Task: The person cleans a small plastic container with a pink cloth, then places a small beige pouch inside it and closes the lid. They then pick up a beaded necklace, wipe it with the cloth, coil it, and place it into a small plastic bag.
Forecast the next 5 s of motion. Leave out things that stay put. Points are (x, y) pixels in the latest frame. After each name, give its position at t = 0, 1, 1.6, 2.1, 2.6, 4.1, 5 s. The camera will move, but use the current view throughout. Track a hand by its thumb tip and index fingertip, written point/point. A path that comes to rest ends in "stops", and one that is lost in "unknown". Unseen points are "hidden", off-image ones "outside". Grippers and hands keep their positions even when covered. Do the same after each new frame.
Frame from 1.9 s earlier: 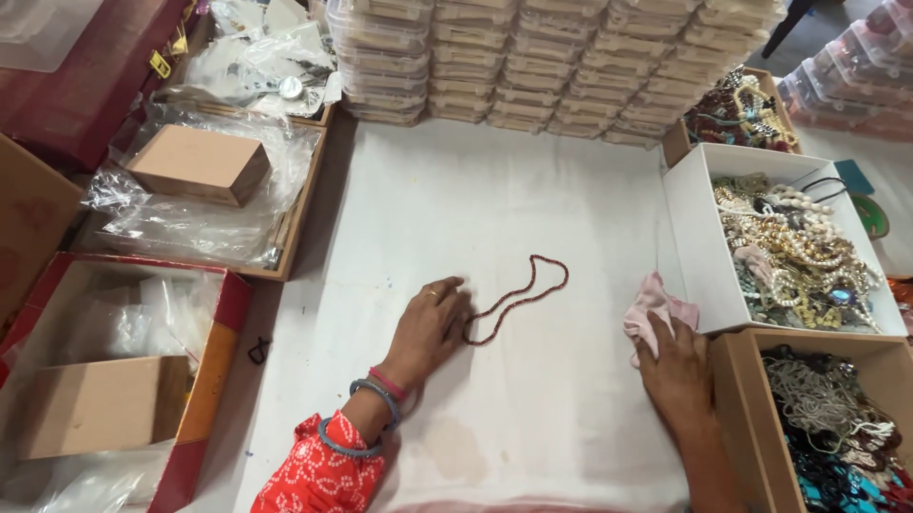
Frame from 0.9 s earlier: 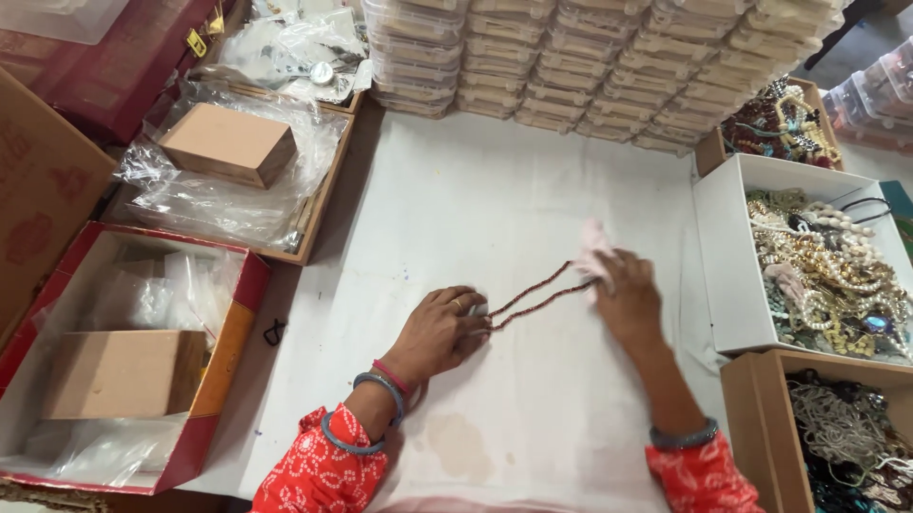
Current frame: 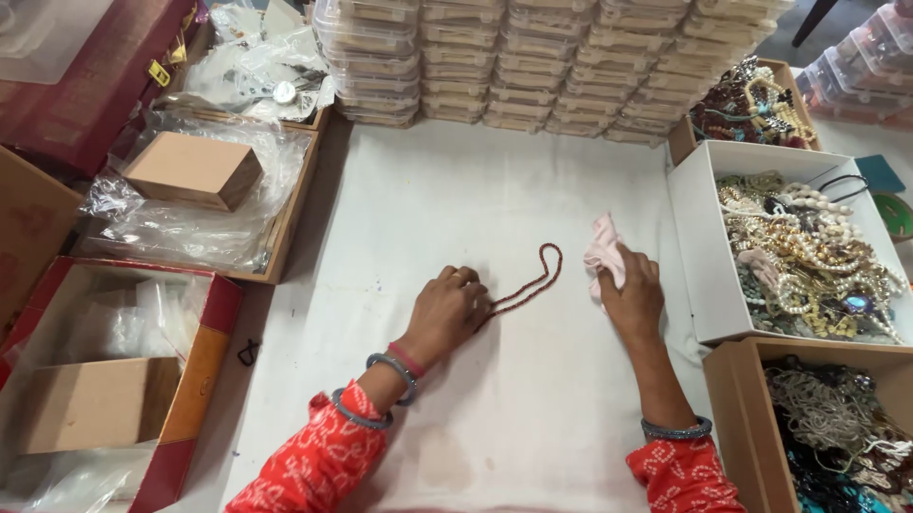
dark red beaded necklace: (525, 288) (533, 283) (509, 308) (485, 312) (538, 289) (502, 311) (502, 308)
pink cloth: (605, 252) (608, 251) (610, 258) (515, 279) (459, 299) (576, 276) (559, 260)
left hand: (483, 306)/(484, 296) (504, 311)/(514, 305) (452, 367)/(456, 335) (446, 365)/(450, 342) stops
right hand: (603, 270)/(620, 243) (603, 275)/(614, 249) (610, 269)/(624, 243) (539, 311)/(526, 283) (484, 344)/(457, 314) (593, 315)/(575, 291) (584, 292)/(571, 268)

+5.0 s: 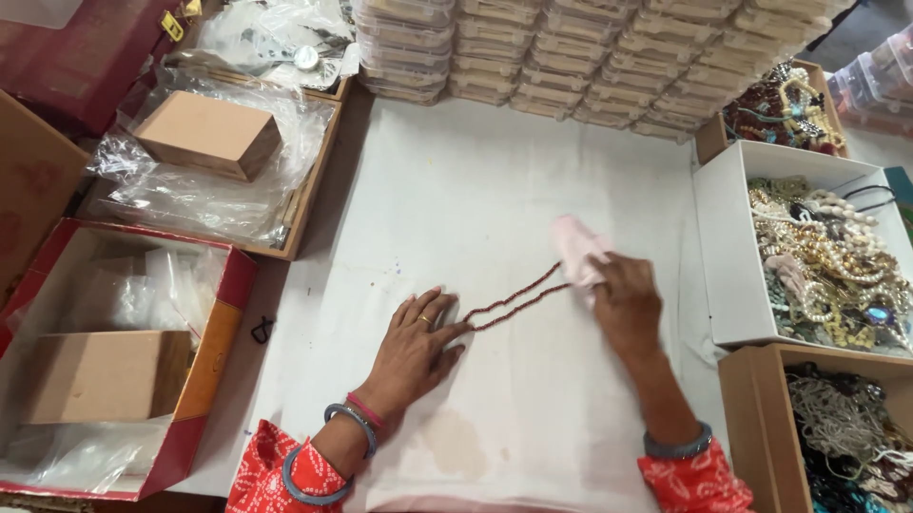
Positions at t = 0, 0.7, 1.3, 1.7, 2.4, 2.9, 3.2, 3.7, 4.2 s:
dark red beaded necklace: (521, 296) (542, 295) (581, 275) (579, 276) (575, 278) (525, 302) (522, 307) (550, 299) (516, 306)
pink cloth: (579, 251) (634, 243) (629, 240) (632, 247) (655, 250) (575, 277) (563, 260) (613, 247) (558, 272)
left hand: (458, 350)/(470, 326) (474, 336)/(478, 319) (562, 272)/(562, 259) (656, 238)/(680, 223) (524, 361)/(529, 315) (480, 340)/(488, 327) (484, 340)/(492, 327) (482, 336)/(486, 329) (477, 335)/(482, 328)
right hand: (602, 285)/(591, 260) (649, 274)/(640, 251) (615, 271)/(632, 241) (618, 271)/(630, 244) (653, 258)/(667, 242) (596, 298)/(581, 285) (577, 295)/(570, 273) (630, 277)/(619, 254) (584, 299)/(567, 281)

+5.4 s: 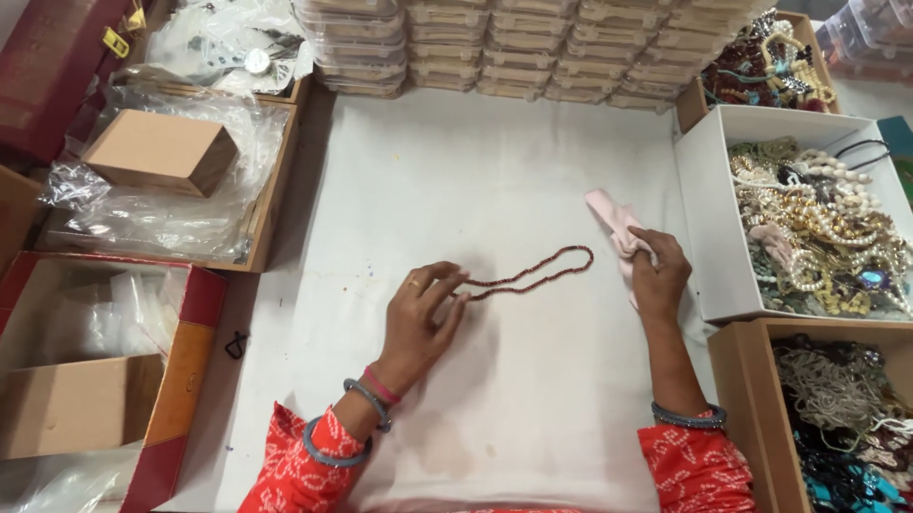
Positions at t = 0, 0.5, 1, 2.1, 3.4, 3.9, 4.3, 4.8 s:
dark red beaded necklace: (525, 278) (541, 268) (459, 288) (528, 288) (533, 292) (509, 275) (516, 289) (510, 281)
pink cloth: (622, 232) (612, 226) (517, 267) (638, 260) stops
left hand: (466, 300)/(467, 277) (540, 290)/(537, 285) (517, 275)/(523, 281) (519, 290)/(519, 304) (511, 284)/(524, 305) (471, 258)/(508, 249) (517, 305)/(524, 275) (496, 269)/(506, 270)
right hand: (644, 252)/(633, 228) (629, 253)/(619, 231) (541, 293)/(533, 262) (557, 277)/(554, 268) (555, 288)/(551, 275) (528, 305)/(528, 288) (531, 303)/(529, 292) (535, 293)/(533, 286)

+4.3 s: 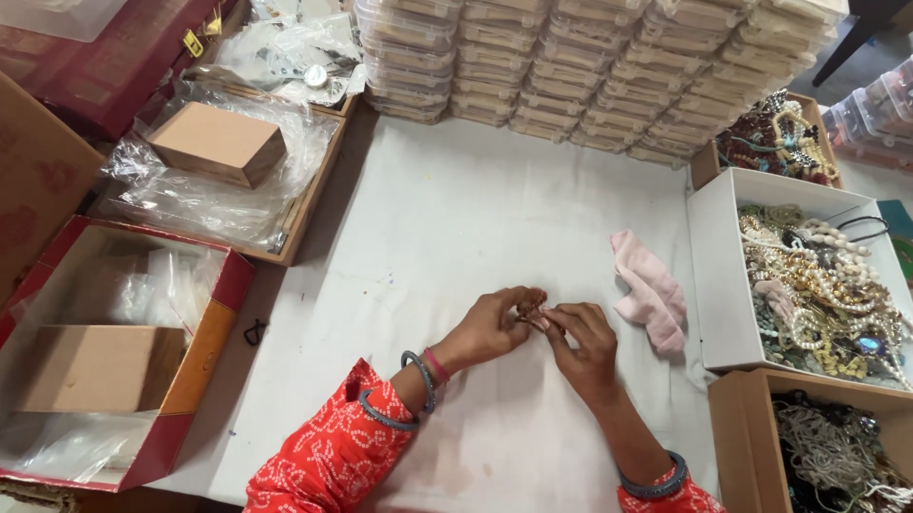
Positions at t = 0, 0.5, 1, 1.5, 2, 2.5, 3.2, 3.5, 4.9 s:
dark red beaded necklace: (534, 306) (528, 300) (517, 294) (526, 307) (525, 318) (538, 318) (532, 317) (531, 318) (522, 310)
left hand: (534, 321)/(541, 295) (517, 285)/(525, 288) (509, 281)/(516, 280) (516, 297)/(529, 295) (532, 338)/(539, 318) (534, 323)/(533, 301) (525, 312)/(525, 293) (523, 310)/(521, 298) (511, 326)/(516, 297)
right hand: (546, 322)/(546, 310) (549, 315)/(547, 308) (544, 325)/(536, 304) (540, 323)/(544, 308) (532, 335)/(544, 287) (542, 324)/(545, 297) (543, 321)/(547, 299) (543, 319)/(544, 303) (528, 329)/(535, 297)

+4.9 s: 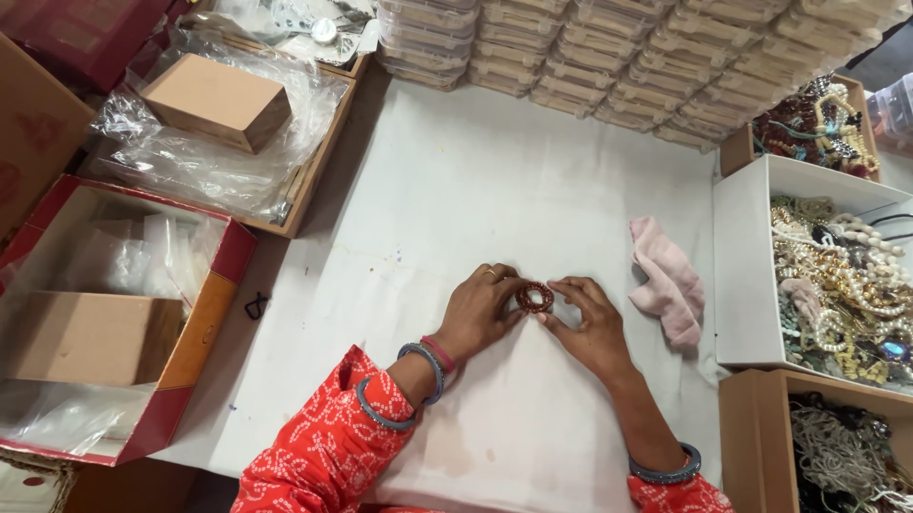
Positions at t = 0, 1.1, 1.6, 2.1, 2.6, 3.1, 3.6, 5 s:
dark red beaded necklace: (534, 296) (523, 274) stops
left hand: (522, 314)/(529, 283) (481, 323)/(467, 322) unknown
right hand: (539, 317)/(548, 284) (538, 316)/(540, 284) (590, 248)/(593, 236) (552, 253)/(556, 240) (557, 254)/(563, 248) (568, 249)/(576, 243) (562, 260)/(563, 253) (507, 294)/(502, 287)

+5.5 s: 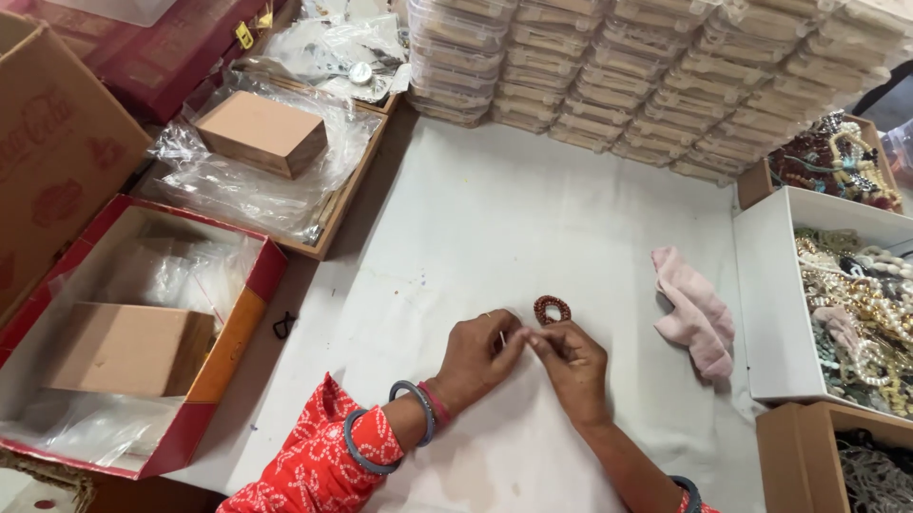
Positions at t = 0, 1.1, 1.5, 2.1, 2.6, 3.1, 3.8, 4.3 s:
dark red beaded necklace: (552, 311) (552, 311) (552, 311) (552, 311) (552, 311) (546, 315) (573, 317) (565, 320)
left hand: (527, 330)/(518, 332) (536, 372)/(532, 292) (528, 359)/(521, 305) (518, 357)/(524, 308) (522, 347)/(514, 300) (521, 348)/(515, 299) (520, 349)/(514, 300) (523, 356)/(516, 305)
right hand: (536, 338)/(535, 332) (537, 335)/(534, 328) (534, 336)/(534, 327) (515, 352)/(513, 344) (567, 303)/(570, 293) (554, 311)/(563, 306) (579, 314)/(580, 308) (579, 320)/(575, 308)

